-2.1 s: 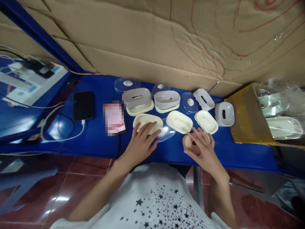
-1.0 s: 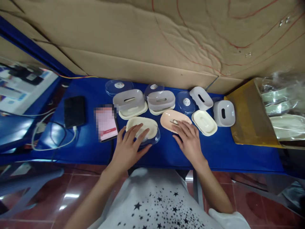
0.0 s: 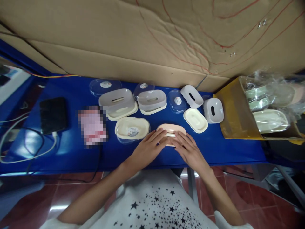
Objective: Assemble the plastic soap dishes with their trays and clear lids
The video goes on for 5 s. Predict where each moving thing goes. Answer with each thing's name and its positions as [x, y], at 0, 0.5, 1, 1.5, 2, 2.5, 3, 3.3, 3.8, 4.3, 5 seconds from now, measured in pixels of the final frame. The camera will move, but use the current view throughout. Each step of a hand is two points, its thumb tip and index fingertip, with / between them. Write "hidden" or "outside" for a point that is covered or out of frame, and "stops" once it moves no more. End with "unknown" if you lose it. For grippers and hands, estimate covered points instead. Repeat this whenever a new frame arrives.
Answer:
pink slotted soap tray: [171, 134] [167, 141] [165, 147] [164, 141] [165, 143] [170, 143] [174, 145] [173, 144] [175, 145] [176, 145] [173, 142]
cream soap dish base: [195, 120] [190, 124] [185, 128] stops
clear lid with sticker: [177, 101] [177, 101] [176, 100] [167, 138] [166, 143] [171, 144] [174, 147] [174, 144] [176, 146] [177, 146] [174, 143]
left hand: [162, 144]/[169, 140] [161, 150]/[163, 147] [160, 156]/[163, 153] [161, 153]/[158, 135] [161, 153]/[161, 134] [165, 154]/[166, 135] [170, 157]/[168, 131] [167, 155]/[168, 135] stops
right hand: [178, 149]/[170, 140] [199, 131]/[198, 123] [170, 107]/[177, 102] [175, 153]/[169, 140] [173, 156]/[166, 146] [176, 157]/[174, 150] [179, 162]/[179, 157] [179, 159]/[177, 152] [181, 160]/[180, 151] [181, 161]/[181, 156] [180, 156]/[179, 145]

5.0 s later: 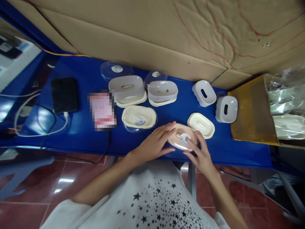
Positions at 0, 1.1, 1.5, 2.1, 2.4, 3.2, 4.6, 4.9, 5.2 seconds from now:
pink slotted soap tray: [182, 137] [180, 137] [182, 129] [193, 119] stops
cream soap dish base: [139, 117] [139, 117] [139, 117] [140, 119] [145, 130] [151, 145] hidden hidden hidden
gray slotted soap tray: [163, 91] [163, 91] [163, 91] [163, 91] [163, 91] [159, 126] [141, 142] [145, 141] [145, 137]
clear lid with sticker: [183, 137] [181, 137] [184, 130] [195, 119] stops
clear lid with sticker: [138, 120] [138, 120] [138, 120] [154, 132] [160, 126] [148, 116] [153, 111] [156, 116] [153, 125]
left hand: [175, 149]/[180, 128] [177, 148]/[185, 130] [174, 146]/[184, 130] [145, 141]/[148, 123] [142, 140]/[145, 132] [147, 152]/[147, 140] [135, 153]/[137, 149] [137, 153]/[141, 147] [141, 147]/[140, 132]
right hand: [186, 151]/[188, 140] [179, 152]/[186, 127] [182, 142]/[189, 124] [155, 143]/[150, 125] [158, 138]/[160, 118] [163, 143]/[152, 138] [152, 123]/[151, 112] [155, 125]/[155, 109] [149, 136]/[151, 116]

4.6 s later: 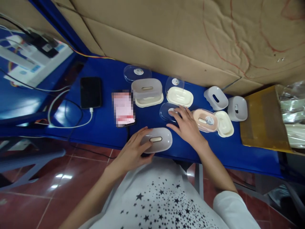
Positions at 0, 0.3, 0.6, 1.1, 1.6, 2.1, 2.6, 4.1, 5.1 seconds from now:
cream soap dish base: [224, 123] [224, 123] [224, 123] [224, 123] [224, 123] [224, 123] [224, 123] [226, 118] [212, 147]
gray slotted soap tray: [156, 140] [161, 140] [162, 136] [166, 138] [168, 135] [181, 114] [179, 116] [181, 110] [181, 110]
clear lid with sticker: [170, 112] [173, 116] [170, 125] [168, 135] [170, 133] [181, 118] [180, 116] [182, 109] [182, 109]
left hand: [151, 150]/[153, 146] [153, 151]/[157, 145] [156, 145]/[159, 130] [161, 145]/[170, 125] [164, 142]/[171, 122] [159, 104]/[157, 85] [175, 134]/[179, 111] [169, 124]/[175, 104] [198, 159]/[210, 147]
right hand: [168, 123]/[167, 113] [170, 125]/[171, 110] [166, 135]/[168, 117] [164, 149]/[164, 133] [165, 143]/[165, 127] [179, 135]/[173, 122] [180, 127]/[175, 114] [213, 125]/[220, 110] [211, 164]/[209, 156]

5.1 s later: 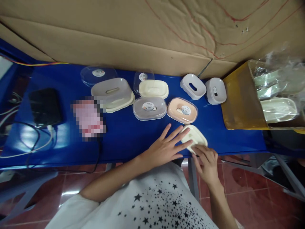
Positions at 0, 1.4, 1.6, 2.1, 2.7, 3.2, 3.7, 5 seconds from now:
gray slotted soap tray: [112, 92] [112, 92] [112, 92] [112, 92] [112, 92] [112, 92] [112, 92] [112, 100]
gray slotted soap tray: [193, 87] [168, 137] [169, 139] [169, 138] [169, 140] hidden hidden hidden
gray slotted soap tray: [216, 91] [216, 91] [216, 91] [216, 91] [189, 124] [171, 141] [171, 145] [207, 111]
left hand: [182, 155]/[192, 140] [159, 149]/[165, 141] [159, 149]/[165, 143] [160, 149]/[166, 142] [162, 149]/[163, 130] [164, 152]/[162, 129] [165, 154]/[168, 131] [111, 110]/[112, 106]
right hand: [196, 156]/[193, 149] [176, 152]/[166, 148] [175, 153]/[167, 150] [204, 111]/[208, 103] [191, 140]/[191, 131] [173, 155]/[165, 150] [174, 158]/[166, 153] [202, 120]/[206, 110]

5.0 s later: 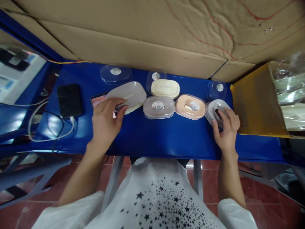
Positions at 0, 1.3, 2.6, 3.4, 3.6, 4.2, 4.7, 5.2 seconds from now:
cream soap dish base: [132, 107] [132, 107] [132, 107] [132, 107] [132, 107] [130, 111] [160, 139] [155, 135]
gray slotted soap tray: [127, 97] [167, 128] [167, 131] [167, 130] [168, 132] [178, 129] [192, 128] [178, 128]
left hand: [126, 106]/[126, 103] [157, 141]/[163, 132] [158, 140]/[162, 127] [157, 139]/[162, 126] [158, 139]/[162, 125] [140, 123]/[143, 115] [141, 154]/[157, 151] [137, 144]/[149, 144]
right hand: [212, 122]/[217, 111] [172, 145]/[167, 136] [168, 144]/[167, 141] [168, 143]/[165, 139] [163, 146]/[161, 137] [184, 139]/[177, 132] [212, 127]/[190, 132] [179, 140]/[175, 134]

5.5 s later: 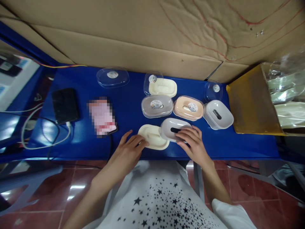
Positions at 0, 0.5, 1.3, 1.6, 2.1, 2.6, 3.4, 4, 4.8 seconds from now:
cream soap dish base: [153, 137] [155, 136] [155, 136] [155, 136] [143, 125] [159, 140] [142, 127] [138, 121] [138, 121]
cream soap dish base: [163, 87] [163, 87] [162, 87] [164, 83] [171, 156] [158, 159] [158, 159] hidden hidden
gray slotted soap tray: [176, 130] [177, 129] [184, 128] [184, 128] [184, 128] [184, 127] [186, 131] [157, 146] [157, 146]
clear lid with sticker: [153, 83] [153, 83] [140, 85] [137, 85] [137, 85] [137, 85] [137, 85] [137, 85] [139, 81]
left hand: [137, 147]/[149, 146] [142, 147]/[151, 146] [137, 103]/[131, 88] [139, 115]/[141, 104] [136, 140]/[137, 137] [149, 154]/[151, 151] [137, 141]/[139, 137] [134, 134]/[137, 128] [145, 89]/[138, 77]
right hand: [178, 142]/[174, 135] [179, 141]/[175, 135] [171, 95]/[167, 90] [173, 89]/[171, 90] [183, 168]/[178, 166] [185, 141]/[182, 132] [188, 146]/[186, 138] [168, 158]/[155, 155] [163, 158]/[155, 156]

